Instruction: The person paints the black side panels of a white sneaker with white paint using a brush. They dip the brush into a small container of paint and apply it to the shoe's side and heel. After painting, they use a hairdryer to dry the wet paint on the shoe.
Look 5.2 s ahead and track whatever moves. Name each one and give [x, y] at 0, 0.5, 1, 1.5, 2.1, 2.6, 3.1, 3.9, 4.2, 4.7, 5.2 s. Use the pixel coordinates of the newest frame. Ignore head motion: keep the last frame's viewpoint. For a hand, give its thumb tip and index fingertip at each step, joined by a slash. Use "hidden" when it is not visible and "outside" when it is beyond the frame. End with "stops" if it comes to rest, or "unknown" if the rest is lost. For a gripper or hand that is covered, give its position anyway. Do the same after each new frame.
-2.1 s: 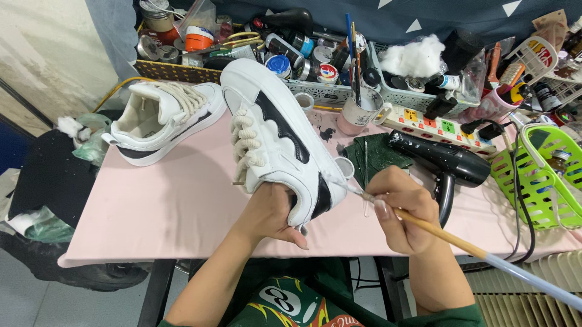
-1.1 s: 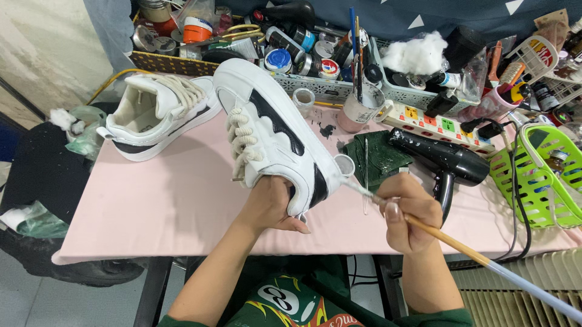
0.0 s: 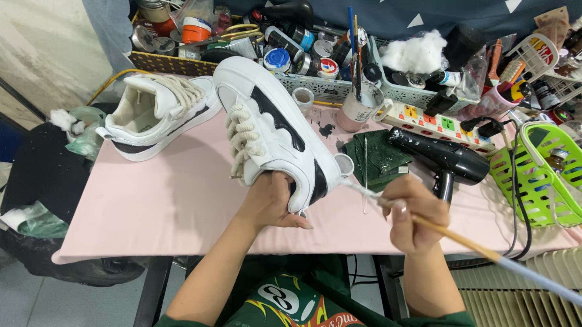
white sneaker with black panels: [273, 136] [278, 136] [277, 136] [276, 136] [275, 136] [275, 138] [276, 140] [287, 151] stops
long paintbrush with wood and blue handle: [459, 239] [450, 210] [446, 216] [445, 219] [443, 218] [436, 223] [412, 259] [402, 257] [421, 250] [422, 229] [400, 256]
left hand: [310, 231]/[290, 170] [315, 230]/[296, 168] [312, 228]/[295, 169] [312, 225]/[294, 167] [312, 223]/[293, 170] [309, 216]/[293, 161] [304, 206]/[288, 152] [262, 166]/[281, 136] [259, 163]/[281, 137] [275, 174]/[286, 136] [254, 158]/[280, 135]
right hand: [394, 200]/[404, 201] [382, 173]/[398, 181] [380, 178]/[393, 187] [378, 182]/[392, 190] [377, 180]/[390, 189] [372, 181]/[385, 184] [368, 216]/[378, 219] [368, 220]/[376, 218] [369, 214]/[378, 211] [368, 181]/[379, 178] [359, 219]/[366, 217]

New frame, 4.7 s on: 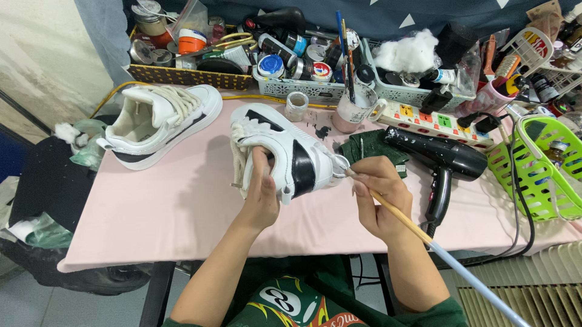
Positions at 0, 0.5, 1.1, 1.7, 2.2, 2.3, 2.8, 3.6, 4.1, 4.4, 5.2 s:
white sneaker with black panels: [280, 153] [277, 154] [278, 154] [283, 150] [283, 149] [283, 147] [274, 135] [273, 138] [269, 147] [273, 150] [291, 146]
long paintbrush with wood and blue handle: [411, 225] [395, 253] [416, 238] [433, 254] [422, 256] [430, 258] [439, 242] [437, 227] [427, 196] [392, 163] [392, 163]
black hairdryer: [439, 156] [439, 156] [439, 156] [439, 156] [439, 156] [439, 156] [439, 156] [439, 156] [439, 156] [439, 156] [497, 174]
left hand: [265, 177]/[277, 140] [245, 162]/[272, 139] [242, 162]/[272, 136] [233, 148]/[271, 125] [237, 154]/[269, 126] [242, 163]/[269, 127] [281, 212]/[279, 150] [289, 227]/[276, 153] [264, 206]/[266, 151] [264, 196]/[268, 143] [241, 160]/[273, 133]
right hand: [357, 180]/[367, 177] [352, 218]/[357, 215] [359, 191]/[365, 188] [380, 218]/[394, 210] [364, 217]/[371, 214] [371, 214]/[379, 212] [368, 190]/[373, 190] [367, 190]/[376, 189] [408, 171]/[411, 162] [395, 169]/[394, 156] [449, 210]/[487, 196]

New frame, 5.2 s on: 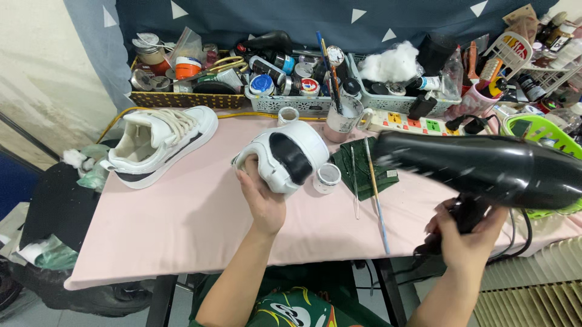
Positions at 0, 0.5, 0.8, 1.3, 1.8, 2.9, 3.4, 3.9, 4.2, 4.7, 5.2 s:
white sneaker with black panels: [282, 156] [257, 167] [257, 170] [257, 162] [236, 153] [238, 164] [249, 169] [251, 179] [253, 180] [255, 171] [231, 154]
black hairdryer: [482, 173] [429, 215] [429, 216] [448, 219] [443, 203] [438, 215] [437, 204] [425, 231] [416, 219] [434, 229] [436, 214]
left hand: [236, 171]/[265, 145] [211, 172]/[235, 150] [214, 175]/[237, 153] [256, 179]/[239, 156] [262, 188]/[268, 175] [240, 188]/[235, 162] [227, 184]/[226, 159] [212, 182]/[240, 160] [224, 181]/[241, 162] [217, 178]/[241, 155] [252, 182]/[254, 167]
right hand: [441, 211]/[477, 195] [394, 226]/[418, 214] [394, 229]/[420, 214] [409, 228]/[469, 214] [410, 218]/[464, 191] [409, 227]/[467, 201] [406, 213]/[473, 193] [431, 235]/[433, 202] [383, 225]/[431, 202] [395, 229]/[446, 209] [410, 222]/[477, 200]

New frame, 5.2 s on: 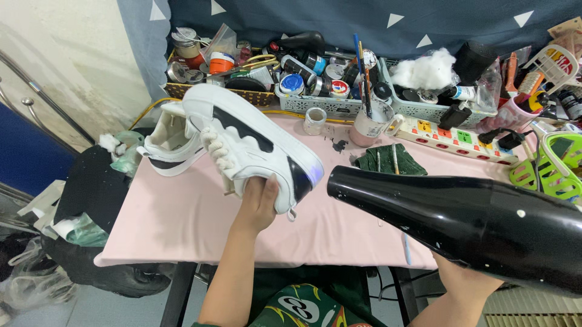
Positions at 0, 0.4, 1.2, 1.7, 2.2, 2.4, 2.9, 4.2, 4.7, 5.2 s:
white sneaker with black panels: [255, 150] [259, 146] [275, 174] [277, 171] [259, 150] [258, 148] [257, 151] [272, 174] [276, 172] [252, 156]
black hairdryer: [464, 225] [461, 204] [449, 242] [447, 244] [462, 233] [462, 224] [459, 232] [443, 251] [455, 258] [471, 246]
left hand: [273, 179]/[275, 165] [291, 189]/[291, 180] [235, 177]/[258, 156] [239, 175]/[262, 153] [277, 182]/[280, 171] [286, 187]/[289, 189] [286, 185]/[290, 179] [232, 172]/[257, 152] [241, 178]/[262, 156] [270, 186]/[269, 167]
right hand: [431, 232]/[505, 216] [428, 218]/[490, 194] [419, 245]/[448, 225] [430, 249]/[442, 224] [417, 236]/[481, 221] [424, 232]/[488, 214] [449, 238]/[495, 213] [410, 253]/[437, 236] [439, 261]/[454, 235] [425, 241]/[488, 231]

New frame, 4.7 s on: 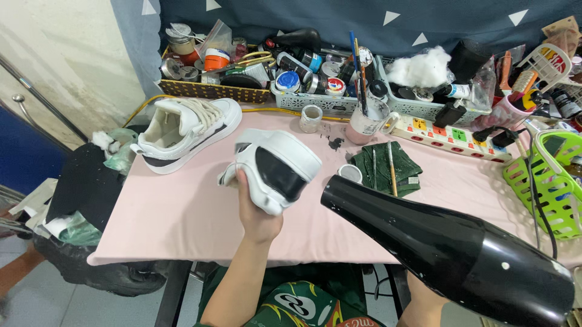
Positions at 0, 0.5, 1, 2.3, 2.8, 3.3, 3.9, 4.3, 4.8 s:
white sneaker with black panels: [274, 169] [250, 153] [254, 146] [291, 138] [292, 145] [296, 146] [296, 150] stops
black hairdryer: [453, 254] [469, 242] [462, 213] [463, 253] [467, 250] [453, 233] [432, 221] [449, 194] [430, 198]
left hand: [239, 175]/[260, 153] [268, 184]/[267, 164] [296, 194]/[294, 192] [298, 158]/[298, 136] [297, 154]/[296, 132] [305, 157]/[305, 136] [305, 150]/[308, 139] [300, 145]/[304, 135] [305, 149]/[310, 140]
right hand: [437, 258]/[452, 232] [423, 238]/[486, 229] [435, 218]/[506, 202] [445, 262]/[507, 245] [457, 261]/[509, 245] [448, 241]/[497, 221] [439, 228]/[487, 208] [435, 217]/[476, 195] [427, 227]/[459, 204]

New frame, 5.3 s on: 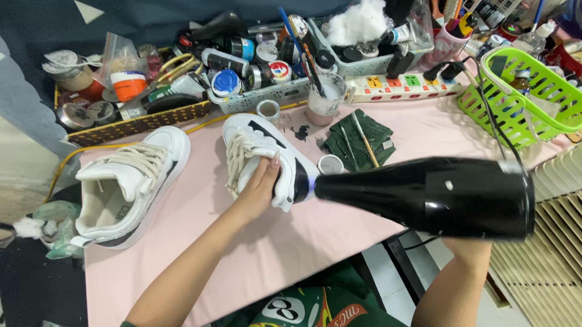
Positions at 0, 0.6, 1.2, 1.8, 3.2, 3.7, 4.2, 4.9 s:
white sneaker with black panels: [268, 160] [271, 157] [279, 163] [274, 147] [268, 165] stops
long paintbrush with wood and blue handle: [375, 162] [375, 162] [375, 162] [375, 162] [365, 157] [371, 165] [401, 179] [364, 183]
black hairdryer: [435, 195] [431, 259] [438, 263] [466, 198] [430, 126] stops
left hand: [274, 160]/[276, 145] [244, 150]/[255, 132] [248, 154]/[272, 140] [294, 183]/[290, 162] [281, 195]/[282, 188] [278, 192]/[281, 192] [280, 190]/[279, 201] [289, 180]/[283, 188]
right hand: [427, 208]/[456, 184] [415, 237]/[445, 219] [421, 232]/[447, 219] [446, 190]/[471, 182] [349, 164]/[358, 149] [363, 156]/[373, 150] [407, 155]/[400, 145] [329, 187]/[360, 168]

